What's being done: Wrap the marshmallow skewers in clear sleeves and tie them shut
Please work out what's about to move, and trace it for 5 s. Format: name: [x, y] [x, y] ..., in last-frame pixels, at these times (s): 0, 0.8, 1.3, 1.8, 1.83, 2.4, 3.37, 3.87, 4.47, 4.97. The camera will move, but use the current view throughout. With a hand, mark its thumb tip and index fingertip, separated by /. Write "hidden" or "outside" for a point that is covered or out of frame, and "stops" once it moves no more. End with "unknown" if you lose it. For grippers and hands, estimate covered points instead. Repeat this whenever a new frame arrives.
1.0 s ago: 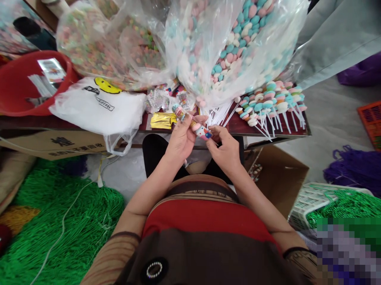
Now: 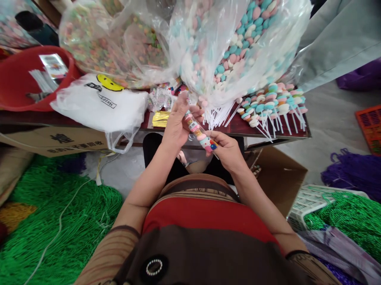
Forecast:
marshmallow skewer in clear printed sleeve: [197, 129] [194, 132] [198, 137] [194, 134] [194, 134] [196, 117] [226, 131] [225, 125] [224, 124] [228, 128]
left hand: [186, 100]/[187, 94] [191, 109]/[188, 100] [196, 112]/[195, 104] [188, 108]/[187, 103] [187, 108]/[186, 102] [197, 114]/[201, 112] [226, 148]/[215, 155] [217, 141]/[210, 143] [220, 140]/[217, 138] [219, 143]/[211, 150]
right hand: [204, 142]/[202, 134] [195, 141]/[200, 135] [197, 146]/[201, 138] [197, 145]/[197, 133] [198, 145]/[197, 134] [207, 142]/[203, 147] [226, 125]/[213, 121] [218, 120]/[214, 121] [216, 127]/[214, 121] [220, 137]/[216, 124]

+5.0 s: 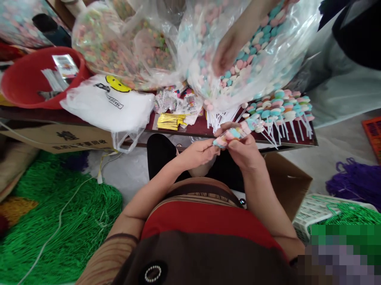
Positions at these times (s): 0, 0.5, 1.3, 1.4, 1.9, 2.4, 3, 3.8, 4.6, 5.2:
marshmallow skewer in clear printed sleeve: [235, 133] [225, 129] [181, 114] [185, 120] [157, 114] [157, 115] [128, 110] [154, 102] [157, 97] [164, 88]
left hand: [225, 147]/[216, 154] [216, 142]/[209, 149] [180, 133]/[184, 140] [182, 137]/[186, 143] [161, 132]/[167, 141] [151, 132]/[164, 141] [140, 123]/[149, 132] [159, 109]/[164, 116] [160, 105]/[165, 112] [170, 105]/[176, 114]
right hand: [226, 141]/[222, 128] [215, 130]/[215, 128] [197, 129]/[196, 134] [195, 129]/[196, 139] [177, 130]/[176, 128] [162, 119]/[162, 121] [183, 111]/[182, 108] [187, 121]/[186, 124] [192, 113]/[187, 114] [196, 119]/[193, 115]

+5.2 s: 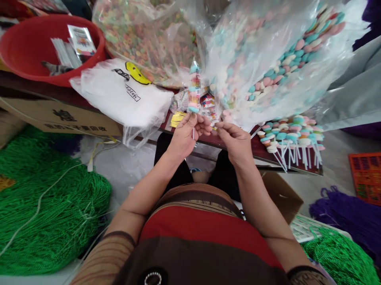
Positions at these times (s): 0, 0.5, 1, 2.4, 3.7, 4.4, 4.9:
marshmallow skewer in clear printed sleeve: [194, 90] [207, 103] [225, 119] [235, 120] [227, 116] [218, 127] [212, 129]
gold twist tie: [213, 127] [220, 132] [220, 137] [220, 135] [218, 134] [225, 141] [220, 148]
left hand: [196, 109]/[199, 120] [210, 117]/[210, 129] unknown
right hand: [217, 128]/[214, 123] [226, 133]/[223, 135] [222, 137]/[221, 140] [223, 134]/[222, 143] [222, 134]/[221, 138] [228, 139]/[225, 141] [223, 145]/[221, 149]

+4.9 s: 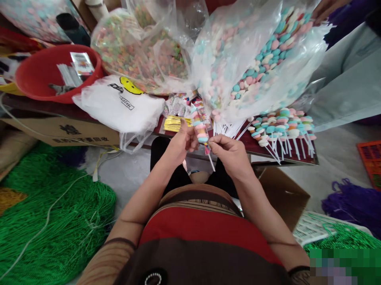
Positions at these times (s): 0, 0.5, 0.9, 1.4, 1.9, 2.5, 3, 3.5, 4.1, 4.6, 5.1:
marshmallow skewer in clear printed sleeve: [200, 128] [203, 136] [236, 177] [263, 190] hidden hidden hidden hidden hidden hidden hidden
clear printed sleeve: hidden hidden hidden hidden hidden hidden [197, 105] [229, 119] [226, 142] [224, 145] [226, 145]
left hand: [182, 115]/[207, 139] [203, 131]/[199, 154] [227, 167]/[241, 166] [221, 159]/[231, 160] [183, 117]/[186, 114] [201, 107]/[198, 107] [196, 97]/[196, 99] [232, 123]/[235, 109] [223, 143]/[218, 143] [228, 141]/[213, 151] [226, 145]/[222, 148]
right hand: [209, 142]/[208, 145] [211, 145]/[209, 148] [235, 157]/[234, 159] [292, 187]/[290, 186] [230, 148]/[224, 145] [220, 156]/[214, 156] [224, 157]/[218, 156] [233, 118]/[231, 125] [236, 135]/[236, 140] [235, 138]/[231, 147] [230, 138]/[231, 153]

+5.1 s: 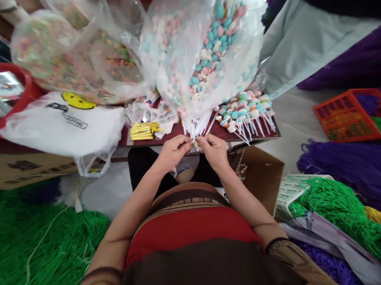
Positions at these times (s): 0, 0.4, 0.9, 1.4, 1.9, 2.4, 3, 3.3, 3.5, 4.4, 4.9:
clear printed sleeve: [194, 143] [192, 139] [185, 135] [184, 134] [187, 140] [189, 144] [192, 147] [194, 144] [194, 144] [176, 175] hidden
pastel marshmallow skewer: hidden hidden [251, 105] [226, 129] [216, 141] [225, 141] [221, 146] [223, 139] [220, 140] [203, 129] [241, 119]
left hand: [194, 143]/[193, 146] [188, 140]/[188, 142] [181, 135]/[180, 136] [177, 134]/[179, 135] [181, 139]/[183, 139] [182, 142]/[183, 142] [185, 144]/[187, 143] [185, 143]/[187, 142] [185, 143]/[187, 143] [184, 135]/[187, 135] [180, 165]/[183, 163]
right hand: [194, 136]/[201, 149] [242, 117]/[241, 116] [255, 114]/[249, 120] [242, 140]/[240, 139] [236, 145]/[233, 145] [240, 144]/[240, 143] [243, 145]/[241, 149] [243, 143]/[242, 146] [240, 143]/[240, 145] [218, 140]/[218, 141] [232, 143]/[231, 145]

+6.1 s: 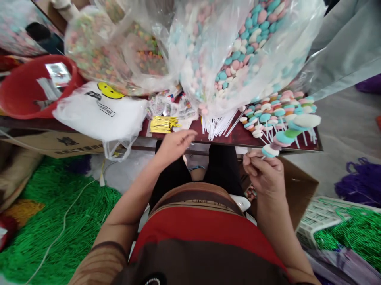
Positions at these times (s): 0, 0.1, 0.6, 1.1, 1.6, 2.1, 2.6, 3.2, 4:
pastel marshmallow skewer: [288, 136] [278, 139] [268, 142] [268, 118] [245, 112] [239, 115] [245, 116] [244, 121] [238, 121]
clear printed sleeve: hidden hidden [188, 105] [192, 114] [214, 139] [212, 146] [211, 145] [211, 143] [204, 143]
left hand: [193, 136]/[197, 135] [182, 114]/[185, 117] [189, 100]/[188, 101] [189, 115]/[193, 110] [207, 142]/[207, 134] [204, 142]/[197, 148] [203, 140]/[197, 147] [201, 138]/[198, 149] [193, 134]/[192, 144]
right hand: [250, 157]/[249, 155] [244, 158]/[243, 157] [238, 161]/[238, 160] [236, 133]/[230, 135] [219, 136]/[224, 139] [221, 140]/[224, 142] [223, 141]/[222, 141] [220, 141]/[222, 145] [218, 140]/[219, 148]

